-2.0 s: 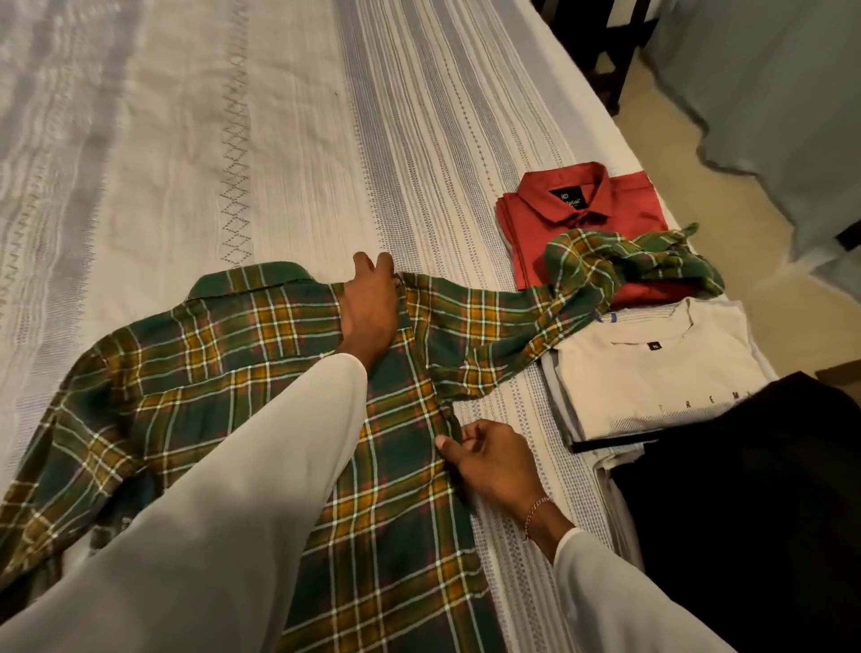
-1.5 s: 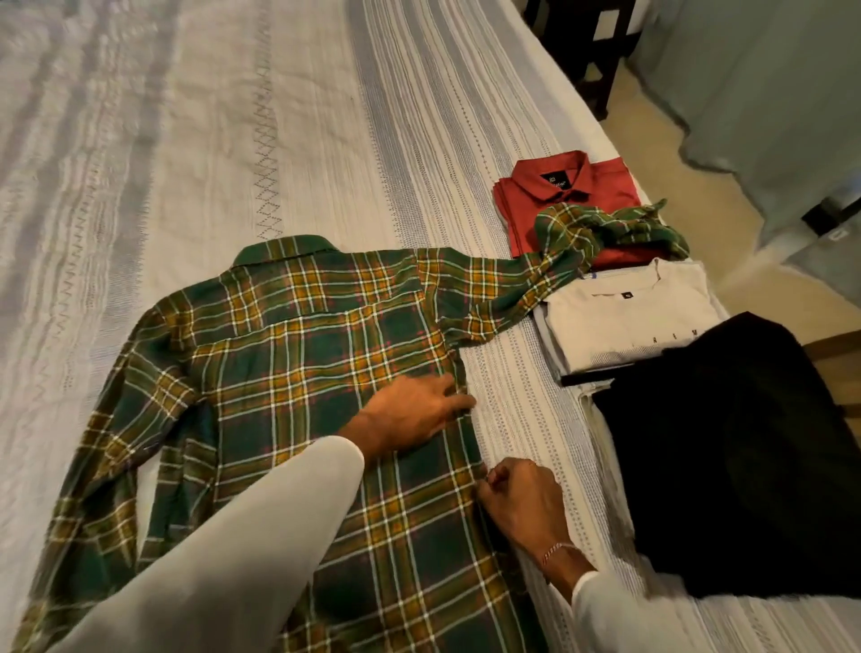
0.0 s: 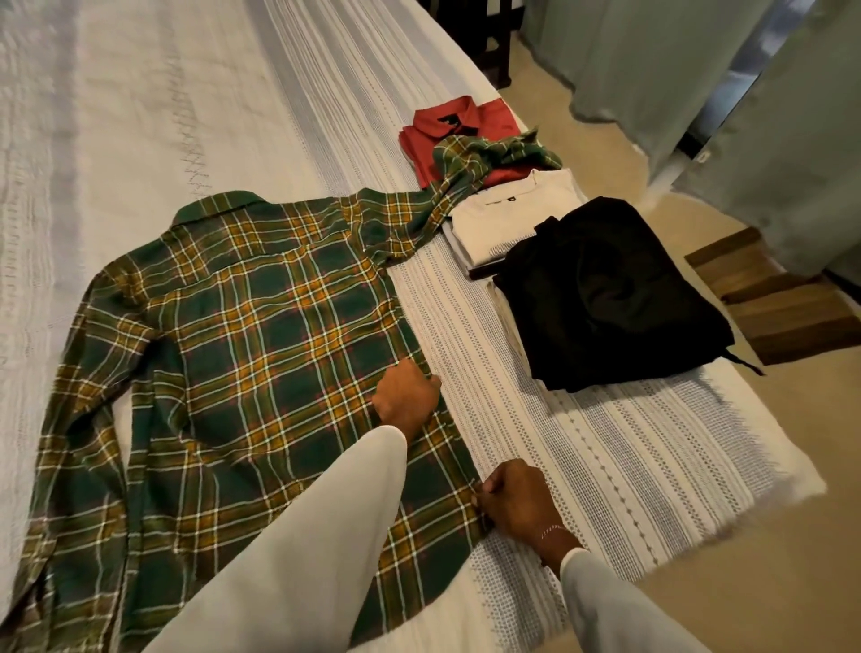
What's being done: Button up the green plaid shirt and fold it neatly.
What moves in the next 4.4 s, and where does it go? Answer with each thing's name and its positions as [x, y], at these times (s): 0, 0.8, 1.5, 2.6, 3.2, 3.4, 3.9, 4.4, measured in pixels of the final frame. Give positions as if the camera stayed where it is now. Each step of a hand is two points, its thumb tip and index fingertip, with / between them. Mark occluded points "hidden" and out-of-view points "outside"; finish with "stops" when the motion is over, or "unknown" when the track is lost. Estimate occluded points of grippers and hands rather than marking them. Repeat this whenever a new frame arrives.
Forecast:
green plaid shirt: [285, 390] [288, 394] [276, 364] [294, 336] [281, 329] [278, 328] [280, 331] [286, 318]
left hand: [439, 369]/[424, 385] [448, 371]/[438, 393] [368, 316]/[358, 283] [321, 243]/[298, 199] [381, 233]/[361, 206] [388, 236]/[362, 205] [348, 224]/[337, 201] [333, 192]/[335, 192]
right hand: [478, 490]/[488, 490] [480, 492]/[509, 491] [365, 333]/[379, 296] [322, 205]/[326, 186] [408, 236]/[441, 239] [417, 215]/[415, 221] [381, 263]/[405, 271] [368, 279]/[373, 277]

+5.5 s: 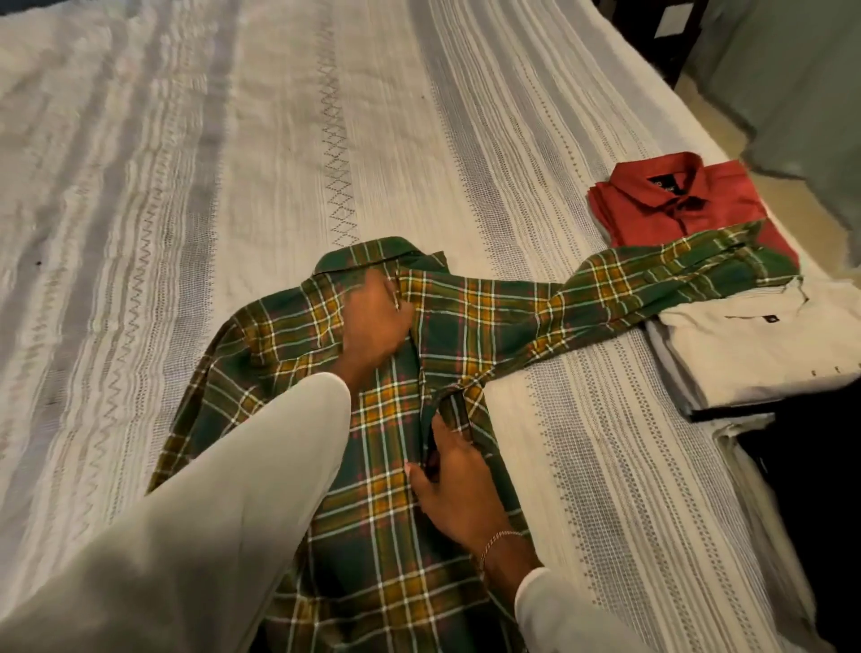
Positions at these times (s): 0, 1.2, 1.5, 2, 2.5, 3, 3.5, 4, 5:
green plaid shirt: [383, 464] [365, 603] [370, 586] [376, 616] [375, 596] [379, 595] [379, 602] [378, 534] [381, 453]
left hand: [404, 301]/[393, 293] outside outside outside outside outside outside [443, 584]/[435, 553] [494, 425]/[448, 364]
right hand: [405, 460]/[431, 408] outside outside outside outside outside outside [484, 583]/[477, 539] [568, 239]/[546, 241]

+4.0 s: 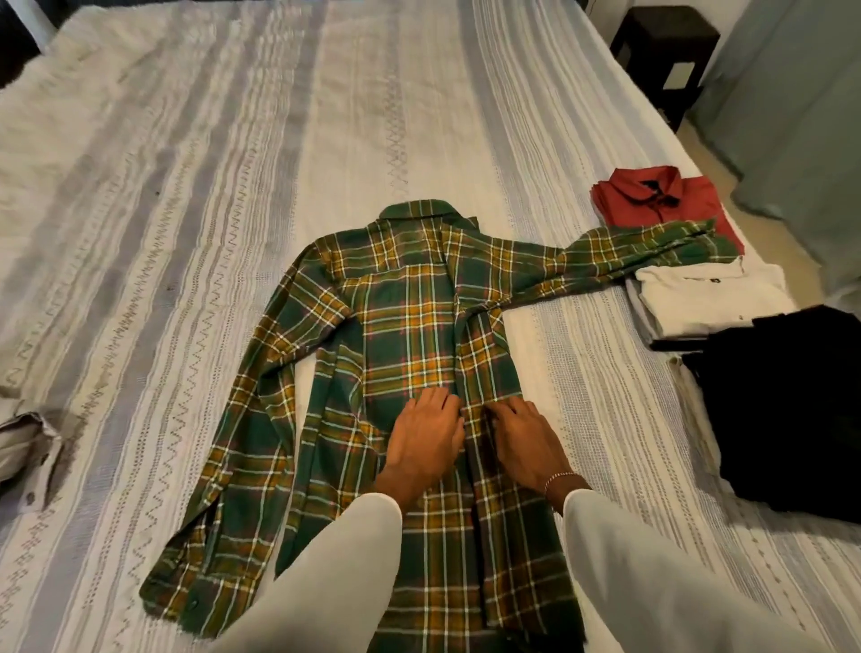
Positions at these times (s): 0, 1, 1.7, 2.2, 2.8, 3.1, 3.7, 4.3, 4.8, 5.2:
green plaid shirt: [420, 384] [428, 328] [417, 334] [413, 341] [412, 352] [408, 367] [406, 381] [411, 375] [413, 351] [416, 360]
left hand: [466, 409]/[459, 399] [507, 329]/[478, 283] [444, 245]/[457, 257] [432, 272]/[447, 279] [463, 382]/[465, 394] [473, 441]/[478, 447] [482, 532]/[482, 516] [433, 379]/[427, 391] [418, 296]/[409, 310] [401, 303]/[400, 314]
right hand: [491, 425]/[488, 402] [573, 192]/[558, 195] [492, 272]/[517, 255] [495, 285]/[481, 283] [502, 413]/[481, 433] [508, 470]/[498, 482] [538, 503]/[538, 505] [503, 395]/[512, 389] [477, 232]/[485, 234] [464, 233]/[469, 237]

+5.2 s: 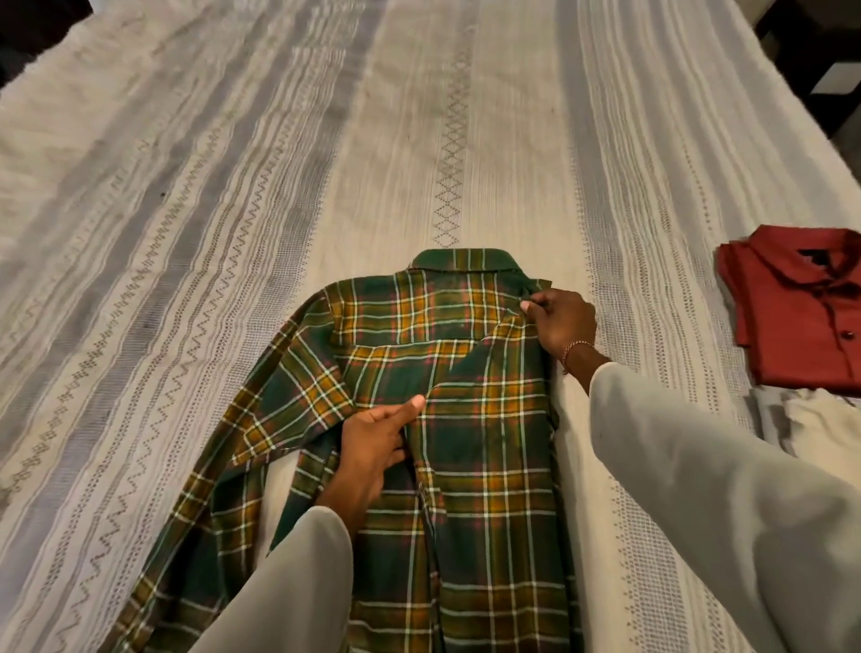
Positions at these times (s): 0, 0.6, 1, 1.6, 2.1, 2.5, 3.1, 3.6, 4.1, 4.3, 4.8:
green plaid shirt: [430, 478] [433, 486] [431, 496] [419, 510] [420, 520] [421, 516] [416, 542] [419, 568] [418, 587] [418, 590] [408, 621]
left hand: [420, 401]/[419, 410] [431, 430]/[421, 436] [437, 467]/[424, 469] [470, 540]/[459, 554] [439, 540]/[426, 557] [460, 546]/[451, 557] [432, 572]/[447, 566] outside outside outside outside
right hand: [523, 300]/[529, 303] [527, 414]/[538, 415] [520, 468]/[547, 480] [565, 560]/[578, 571] [574, 564]/[579, 571] [569, 580]/[577, 584] outside outside outside outside outside

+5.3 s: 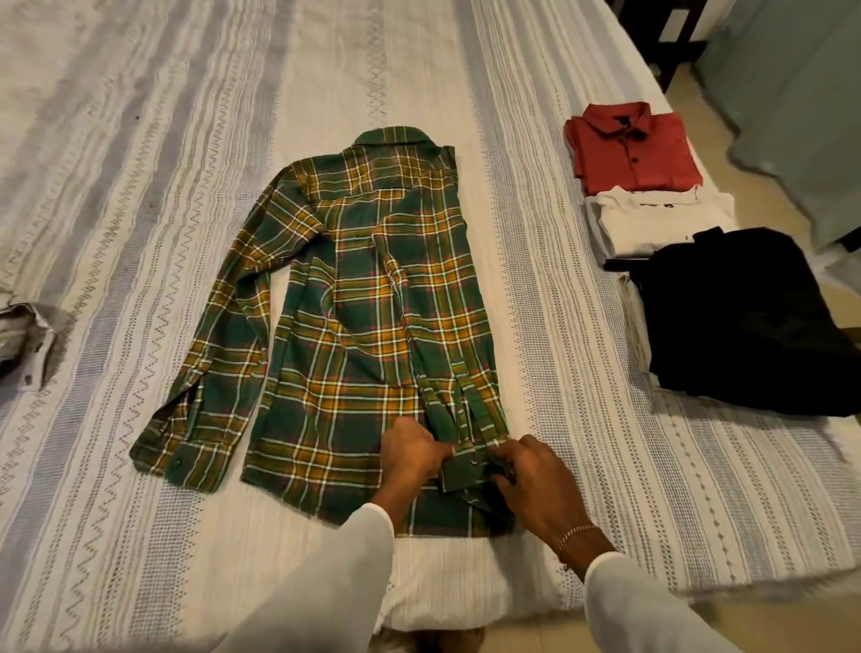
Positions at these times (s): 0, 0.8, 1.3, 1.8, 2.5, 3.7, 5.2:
green plaid shirt: [377, 299] [376, 298] [377, 301] [366, 301] [332, 310] [371, 265] [389, 256]
left hand: [457, 441]/[441, 448] [453, 453]/[434, 453] [454, 418]/[438, 375] [288, 393]/[260, 383] [257, 430]/[237, 445] [225, 280]/[224, 294] [334, 227]/[329, 261]
right hand: [491, 464]/[495, 444] [469, 515]/[477, 486] [463, 446]/[472, 426] [309, 472]/[325, 454] [205, 479]/[242, 467] [297, 244]/[310, 223] [359, 174]/[373, 161]

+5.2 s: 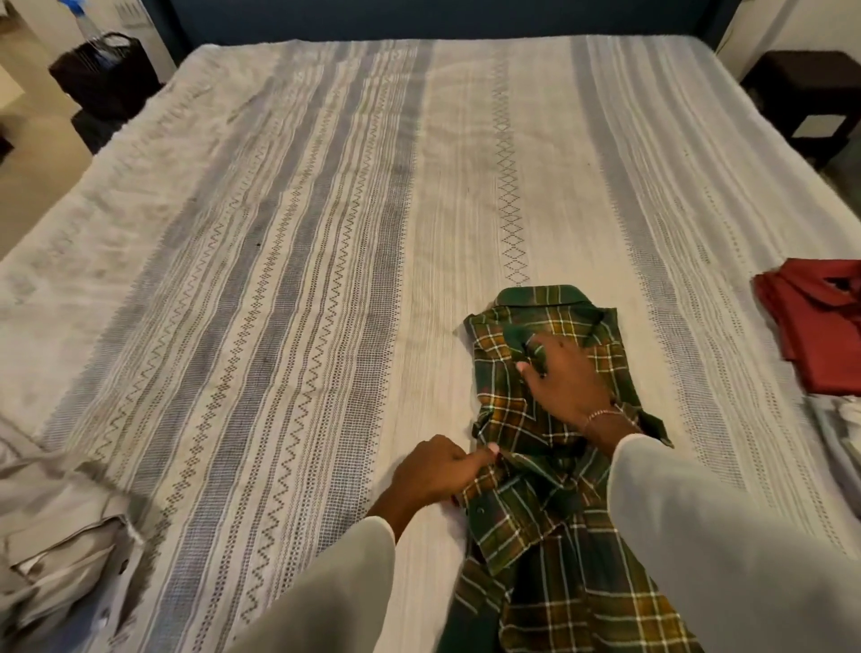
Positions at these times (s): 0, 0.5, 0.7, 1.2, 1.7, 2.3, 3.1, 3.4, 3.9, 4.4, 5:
green plaid shirt: [565, 491] [561, 485] [559, 480] [552, 481] [549, 475] [566, 493] [586, 577] outside [621, 641] [618, 636] [593, 600]
left hand: [493, 442]/[477, 478] [490, 392]/[481, 401] [479, 382]/[475, 395] [477, 389]/[471, 400] [476, 392]/[471, 401] [485, 464]/[462, 452] outside outside outside outside outside
right hand: [521, 363]/[535, 340] [472, 325]/[477, 328] [479, 316]/[476, 314] [474, 334]/[474, 321] [469, 360]/[468, 334] [653, 462]/[632, 461] outside outside outside outside outside/[481, 611]

